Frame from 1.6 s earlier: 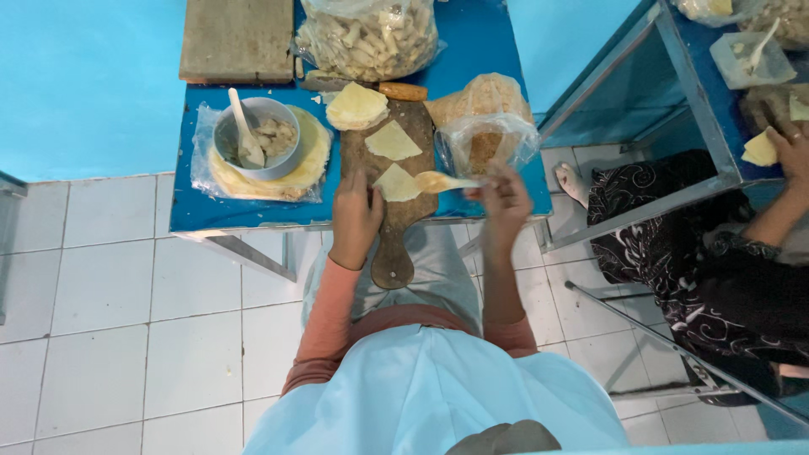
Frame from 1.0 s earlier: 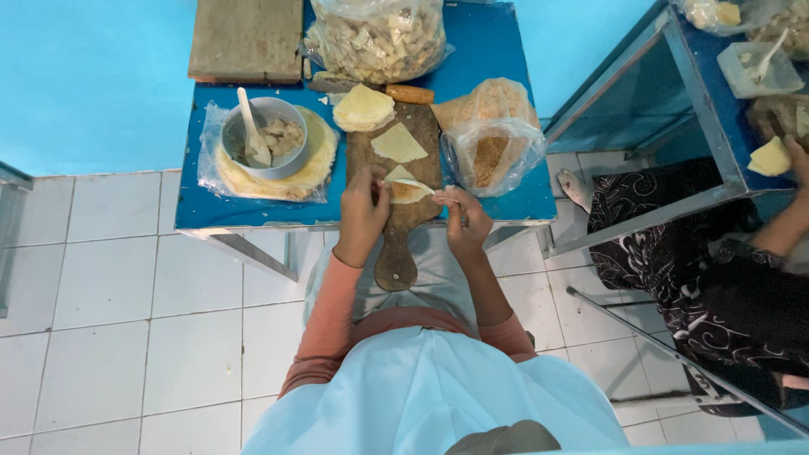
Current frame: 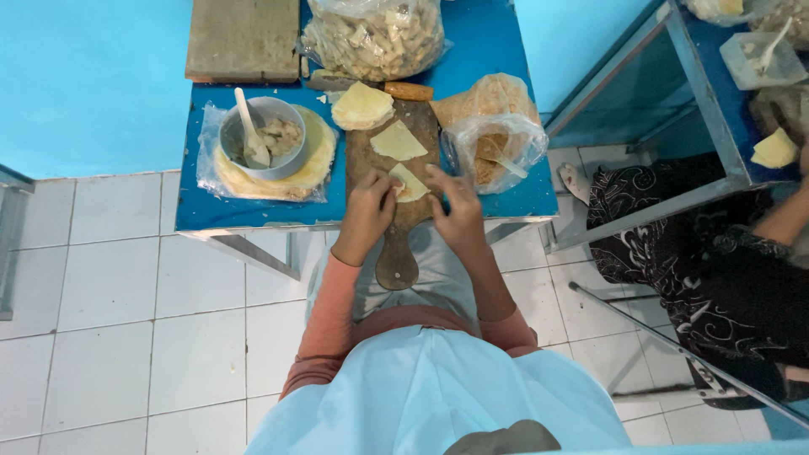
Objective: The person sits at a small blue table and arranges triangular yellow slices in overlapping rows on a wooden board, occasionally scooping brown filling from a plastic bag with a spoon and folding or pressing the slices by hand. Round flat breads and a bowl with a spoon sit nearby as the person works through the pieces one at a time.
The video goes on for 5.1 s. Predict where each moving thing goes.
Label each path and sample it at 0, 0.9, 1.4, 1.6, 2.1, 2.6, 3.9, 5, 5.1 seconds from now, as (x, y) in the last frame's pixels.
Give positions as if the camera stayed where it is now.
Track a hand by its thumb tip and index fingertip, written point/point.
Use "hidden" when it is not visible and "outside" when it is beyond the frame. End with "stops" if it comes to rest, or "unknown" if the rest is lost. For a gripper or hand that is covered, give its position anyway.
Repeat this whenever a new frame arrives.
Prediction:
triangular yellow wrapper: (407, 185) (401, 178) (400, 177) (400, 177) (401, 178) (400, 178) (398, 154) hidden hidden
left hand: (393, 192)/(397, 185) (395, 192)/(396, 186) (397, 199)/(396, 188) (397, 192)/(396, 188) (395, 181)/(394, 175) (392, 184)/(394, 178) (395, 164)/(387, 140) (389, 154)/(371, 140) (390, 152)/(372, 141)
right hand: (433, 197)/(432, 171) (410, 198)/(411, 165) (411, 189)/(408, 160) (410, 195)/(406, 165) (410, 186)/(398, 159) (409, 184)/(398, 148) (407, 157)/(419, 116) (509, 141)/(526, 118) (507, 160)/(527, 134)

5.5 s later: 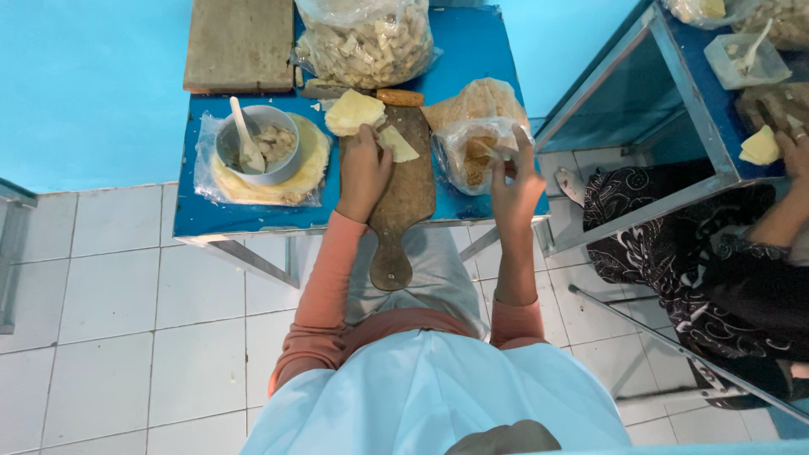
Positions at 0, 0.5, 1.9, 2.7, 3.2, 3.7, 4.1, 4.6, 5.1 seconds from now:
small white plastic spoon: (502, 157) (503, 153) (437, 186) (396, 191) (514, 163) (501, 166) stops
triangular yellow wrapper: (397, 145) (397, 146) (381, 191) (384, 189) (388, 190) (387, 190) (386, 190) (383, 188) (379, 187)
left hand: (390, 143)/(377, 130) (381, 135)/(381, 132) (359, 195)/(355, 182) (365, 189)/(361, 177) (372, 194)/(373, 183) (375, 198)/(375, 193) stops
right hand: (501, 159)/(519, 126) (503, 154)/(516, 130) (470, 181)/(484, 161) (425, 201)/(421, 193) (539, 177)/(557, 168) (418, 197)/(430, 170) (411, 192)/(418, 157) (400, 193)/(408, 154) (398, 206)/(393, 167)

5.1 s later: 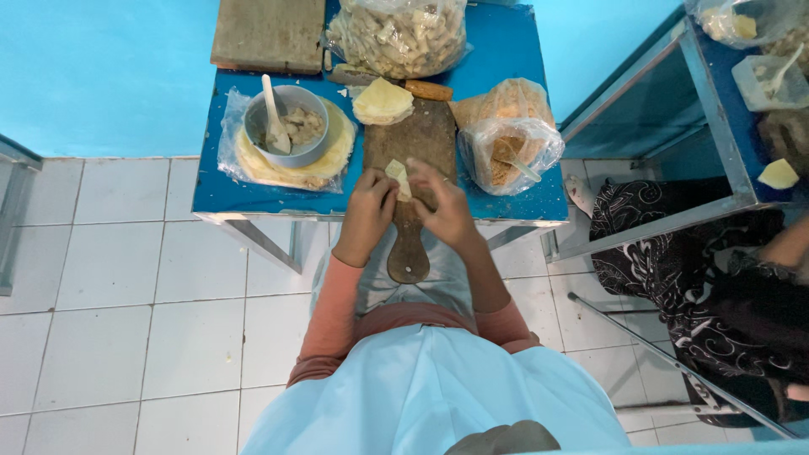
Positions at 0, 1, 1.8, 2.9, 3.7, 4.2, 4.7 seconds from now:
triangular yellow wrapper: (398, 179) (397, 174) (396, 171) (391, 158) (454, 22) hidden hidden
left hand: (395, 190)/(395, 186) (391, 182)/(392, 177) (386, 177)/(389, 171) (380, 160)/(377, 144) (392, 186)/(380, 163) (331, 156)/(285, 120) (328, 154)/(283, 136)
right hand: (412, 200)/(412, 160) (405, 183)/(401, 147) (406, 176)/(395, 143) (395, 161)/(391, 121) (466, 45)/(459, 5) (386, 121)/(381, 70) (377, 99)/(352, 50)

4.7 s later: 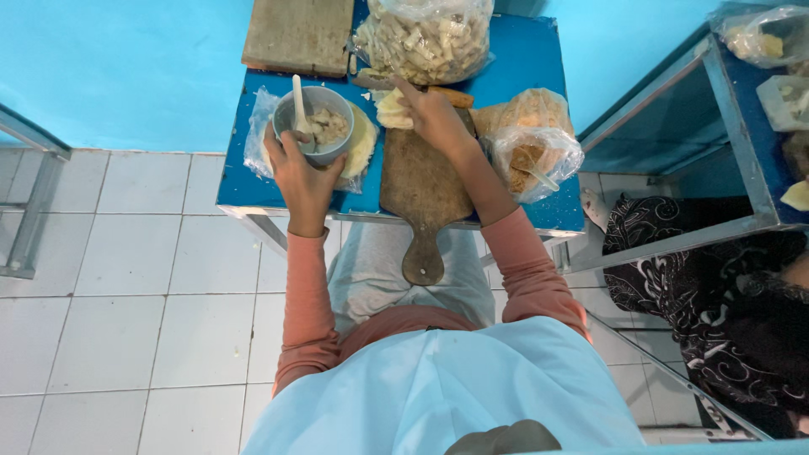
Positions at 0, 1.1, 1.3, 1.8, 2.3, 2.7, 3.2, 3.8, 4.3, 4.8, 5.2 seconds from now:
small stack of yellow wrappers: (396, 105) (410, 159) (418, 172) (424, 190) (425, 205) (391, 195) (401, 195) (404, 199) (388, 197) (403, 196) (408, 200)
triangular yellow wrapper: hidden hidden hidden hidden hidden (467, 123) (438, 141) stops
triangular yellow wrapper: hidden hidden hidden hidden hidden hidden hidden (453, 165) (433, 154) stops
left hand: (347, 155)/(306, 136) (409, 158)/(409, 153) (419, 182)/(418, 170) (424, 195)/(425, 189) (423, 205)/(424, 199) (375, 198)/(380, 184) (399, 198)/(396, 195) (394, 194)/(395, 191) (379, 191)/(380, 188) (386, 197)/(396, 196) (401, 202)/(402, 201)
right hand: (398, 104)/(377, 56) (412, 194)/(431, 148) (428, 194)/(444, 163) (435, 210)/(452, 178) (452, 202)/(463, 171) (467, 146)/(467, 129) (424, 213)/(431, 180) (469, 155)/(476, 129) (444, 169)/(440, 141) (409, 219)/(421, 192) (418, 212)/(425, 182)

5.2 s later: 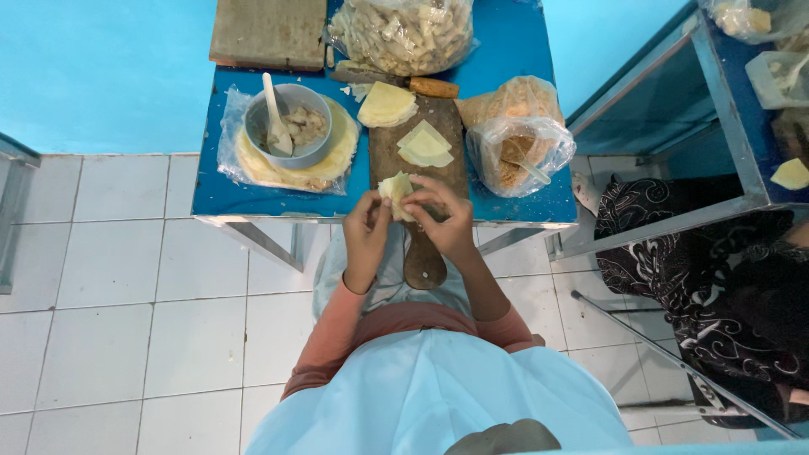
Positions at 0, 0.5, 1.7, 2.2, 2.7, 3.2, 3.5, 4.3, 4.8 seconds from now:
small stack of yellow wrappers: (396, 196) (400, 203) (403, 202) (374, 196) (369, 197) (401, 202) (404, 203) (377, 200) (403, 202)
triangular yellow wrapper: hidden hidden hidden (465, 152) (419, 158) stops
left hand: (389, 199)/(390, 198) (396, 200)/(391, 203) (392, 196)/(385, 206) (353, 194)/(357, 190) (352, 198)/(354, 191) (391, 204)/(391, 207) (406, 212)/(400, 206) (371, 198)/(364, 196) (395, 210)/(393, 207)
right hand: (407, 208)/(413, 177) (414, 201)/(425, 169) (430, 198)/(442, 166) (472, 152)/(475, 145) (430, 177)/(433, 149) (403, 224)/(417, 185) (418, 207)/(430, 177) (428, 186)/(428, 161) (404, 220)/(416, 192)

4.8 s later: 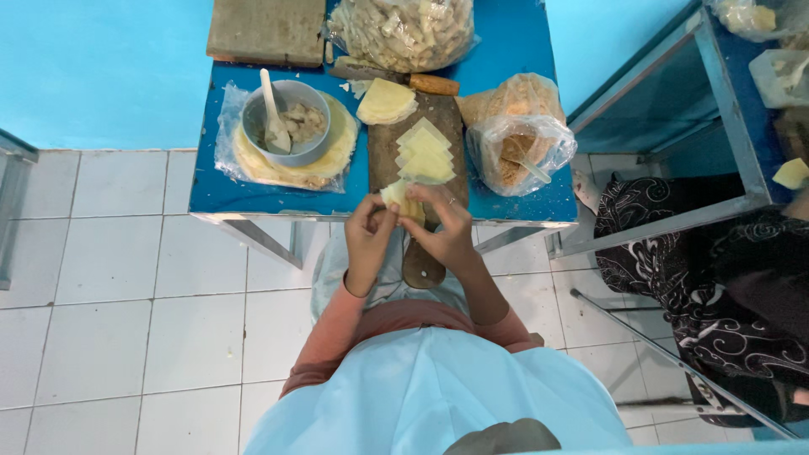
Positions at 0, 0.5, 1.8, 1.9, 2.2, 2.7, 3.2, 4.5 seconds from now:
small stack of yellow wrappers: (402, 200) (397, 205) (385, 199) (390, 198) (399, 202) (405, 205) (401, 211) (408, 208)
left hand: (394, 208)/(393, 204) (398, 210)/(391, 205) (366, 200)/(374, 200) (372, 202)/(380, 198) (392, 210)/(393, 197) (401, 212)/(400, 196) (389, 202)/(390, 208) (401, 211)/(400, 204)
right hand: (404, 218)/(415, 189) (411, 214)/(421, 183) (434, 205)/(434, 177) (423, 213)/(430, 184) (410, 215)/(423, 186) (418, 209)/(425, 175) (443, 198)/(448, 169) (418, 212)/(429, 195)

